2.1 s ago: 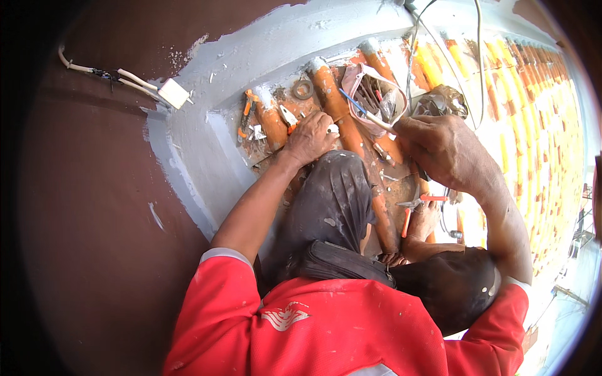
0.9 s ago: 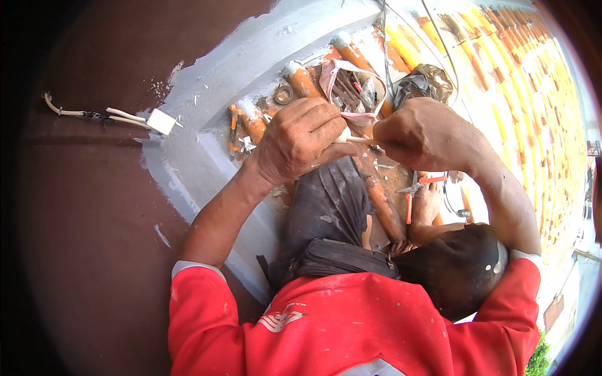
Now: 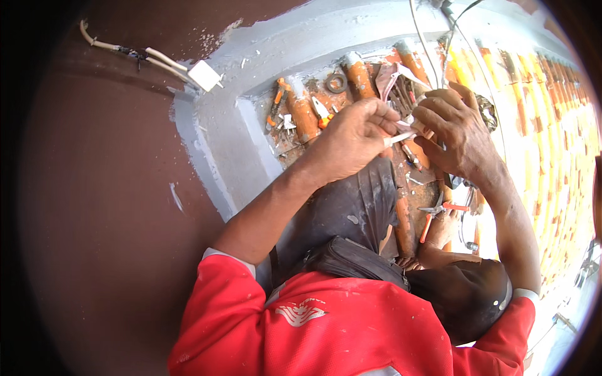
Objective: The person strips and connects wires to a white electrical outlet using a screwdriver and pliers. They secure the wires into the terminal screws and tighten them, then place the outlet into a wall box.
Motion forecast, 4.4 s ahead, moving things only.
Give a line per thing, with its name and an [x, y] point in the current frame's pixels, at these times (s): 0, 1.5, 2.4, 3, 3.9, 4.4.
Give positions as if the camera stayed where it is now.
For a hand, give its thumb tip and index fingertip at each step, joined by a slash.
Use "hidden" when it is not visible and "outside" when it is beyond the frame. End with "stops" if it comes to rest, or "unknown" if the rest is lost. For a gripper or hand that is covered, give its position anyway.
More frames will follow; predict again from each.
white electrical cable: [399, 138] [443, 56] [377, 12] [429, 12] [471, 21] [474, 21]
white plug cover: [414, 123] hidden [376, 49] hidden hidden hidden
orange-handled scissors: [436, 210] [436, 210] [454, 235] [467, 201] [475, 113] [476, 112]
left hand: [391, 139]/[399, 122] [469, 101]/[467, 110] [426, 87]/[429, 85] [440, 76]/[443, 75] [468, 96]/[474, 93] [473, 93]/[475, 89]
right hand: [422, 136]/[418, 111] [480, 118]/[471, 122] [453, 241]/[466, 240] [461, 214]/[461, 197] [472, 134]/[487, 121] [471, 128]/[485, 116]

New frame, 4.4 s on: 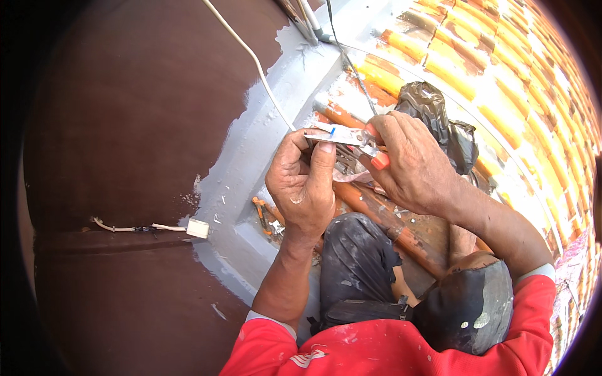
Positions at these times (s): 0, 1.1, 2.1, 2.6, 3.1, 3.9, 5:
white electrical cable: [267, 88] [286, 83] [278, 89] [280, 93] [272, 97] [287, 93] [292, 190]
orange-handled scissors: [362, 139] [387, 120] [369, 144] [368, 144] [367, 146] [366, 152] [440, 224]
left hand: [325, 141]/[326, 135] [328, 146]/[338, 144] [326, 146]/[329, 138] [333, 149]/[335, 142] [335, 144]/[339, 139] [324, 151]/[339, 153] [310, 213]/[310, 211]
right hand: [370, 158]/[376, 131] [375, 149]/[369, 130] [389, 159]/[387, 134] [383, 164]/[386, 136] [381, 161]/[384, 136] [376, 171]/[370, 146] [428, 201]/[419, 179]

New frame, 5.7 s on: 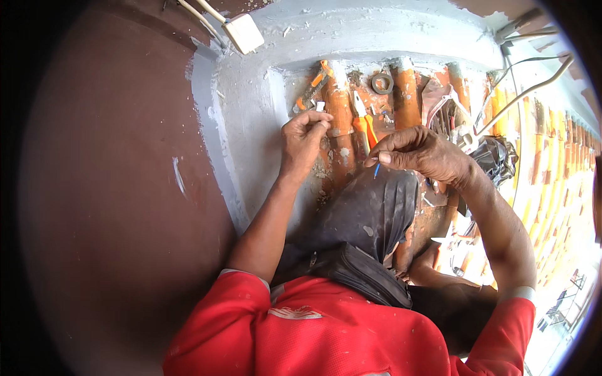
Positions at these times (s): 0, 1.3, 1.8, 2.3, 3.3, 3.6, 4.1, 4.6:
white electrical cable: [503, 111] [515, 109] [522, 105] [518, 93] [518, 99] [526, 112] [532, 164] [534, 167]
white plug cover: [468, 143] hidden hidden hidden [500, 137] [516, 137] [537, 138] [543, 142]
white outlet terminal piece: [320, 107] [372, 107] [384, 111] [395, 113] [393, 110] [391, 110] [392, 127] [392, 129]
left hand: [333, 126]/[331, 118] [363, 116]/[374, 94] [377, 126]/[388, 91] [392, 137]/[392, 93] [390, 132]/[395, 96] [382, 120]/[397, 90] [376, 120]/[404, 108] [381, 120]/[402, 110]
right hand: [381, 160]/[377, 161] [428, 97]/[412, 110] [439, 106]/[418, 119] [451, 115]/[429, 118] [436, 152]/[418, 144] [439, 139]/[424, 141] [454, 134]/[455, 129] [449, 140]/[457, 132]

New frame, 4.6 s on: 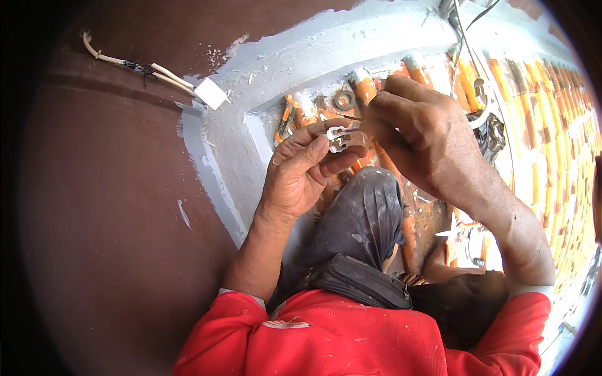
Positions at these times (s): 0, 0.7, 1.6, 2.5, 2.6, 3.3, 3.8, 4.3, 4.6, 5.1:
white electrical cable: [482, 118] [481, 120] [463, 102] [392, 134] [398, 128] [401, 129] [402, 137] [402, 141] [403, 142] [402, 147]
white plug cover: [480, 87] [481, 86] [456, 77] hidden hidden [420, 68] [425, 75] [427, 79] stops
white outlet terminal piece: [342, 139] [344, 141] [347, 146] [368, 142] [366, 138] [363, 149] [363, 155] [360, 160] [361, 160] [367, 163]
red tester screwdriver: [417, 172] [417, 172] [417, 172] [417, 172] [417, 172] [439, 157] [392, 158] [389, 165] stops
left hand: [319, 135]/[343, 120] [319, 135]/[345, 124] [335, 144]/[346, 106] [351, 142]/[368, 124] [349, 139]/[365, 121] [355, 152]/[362, 136] [356, 160]/[363, 141] [356, 164]/[363, 145] [360, 167]/[368, 149] [363, 167]/[370, 151]
right hand: [378, 130]/[382, 119] [387, 136]/[382, 125] [370, 134]/[368, 116] [390, 123]/[402, 111] [414, 143]/[429, 143] [459, 162]/[457, 161] [433, 198]/[416, 163] [434, 216]/[417, 172] [425, 222]/[413, 176] [414, 192]/[410, 170]

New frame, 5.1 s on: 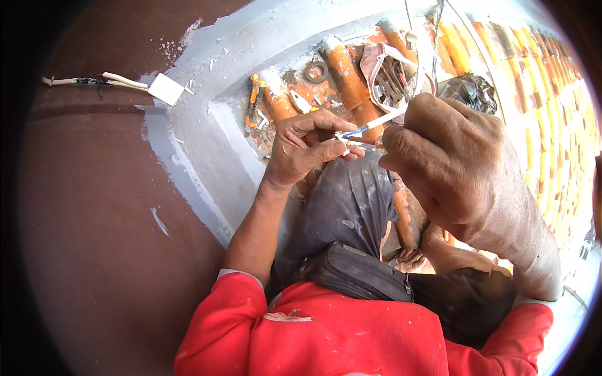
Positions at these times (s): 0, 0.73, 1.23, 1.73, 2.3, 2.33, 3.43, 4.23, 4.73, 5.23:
white electrical cable: [386, 118] [358, 133] [389, 116] [388, 118] [389, 121] [388, 121] [395, 86] [388, 82] [401, 85] [396, 83]
white plug cover: [411, 39] [420, 46] [414, 55] [412, 57] [413, 61] [412, 60] [394, 59] [380, 50] [397, 57] [393, 59]
white outlet terminal piece: [346, 140] [345, 141] [354, 140] [356, 143] [356, 146] [356, 146] [350, 162] [347, 160] [349, 158] [354, 157]
red tester screwdriver: [374, 147] [372, 147] [371, 147] [366, 146] [365, 149] [365, 149] [344, 135] [337, 154] [340, 152] [351, 140]
left hand: [342, 146]/[349, 126] [341, 147]/[348, 128] [352, 145]/[357, 131] [355, 147]/[359, 132] [355, 150]/[360, 136] [355, 150]/[360, 137] [328, 149]/[344, 134] [332, 152]/[342, 138] [333, 149]/[343, 135] [328, 136]/[349, 134]
right hand: [405, 173]/[399, 148] [383, 152]/[387, 130] [395, 167]/[395, 162] [392, 180]/[385, 159] [388, 169]/[387, 158] [388, 168]/[388, 157] [362, 144]/[358, 134] [361, 159]/[361, 142] [370, 158]/[364, 141] [370, 148]/[369, 134]

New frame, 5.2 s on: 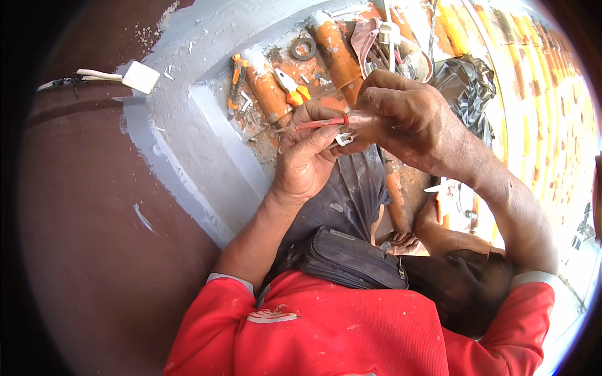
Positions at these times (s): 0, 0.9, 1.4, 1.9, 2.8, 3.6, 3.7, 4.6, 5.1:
white electrical cable: [391, 58] [349, 138] [393, 68] [404, 84] [368, 94] [371, 7] [371, 8] hidden hidden
white plug cover: [388, 33] [398, 45] [390, 42] [406, 56] [378, 37] hidden hidden hidden hidden
white outlet terminal piece: [344, 138] [337, 147] [333, 146] [338, 148] [334, 125] [336, 132] [336, 132] [336, 139] [333, 143]
red tester screwdriver: [340, 120] [348, 126] [341, 145] [343, 172] [345, 124] [330, 135] [329, 136] hidden hidden
left hand: [315, 116]/[338, 113] [301, 95]/[325, 116] [309, 97]/[321, 125] [312, 100]/[332, 120] [295, 82]/[321, 115] [306, 87]/[328, 122] [307, 88]/[329, 125] [319, 104]/[331, 123] [322, 105]/[333, 121]
right hand: [362, 129]/[360, 114] [366, 143]/[361, 126] [364, 149]/[347, 137] [376, 160]/[356, 149] [386, 115]/[374, 104] [362, 119]/[351, 107] [359, 119]/[350, 108] [346, 119]/[354, 139] [329, 127]/[337, 144]

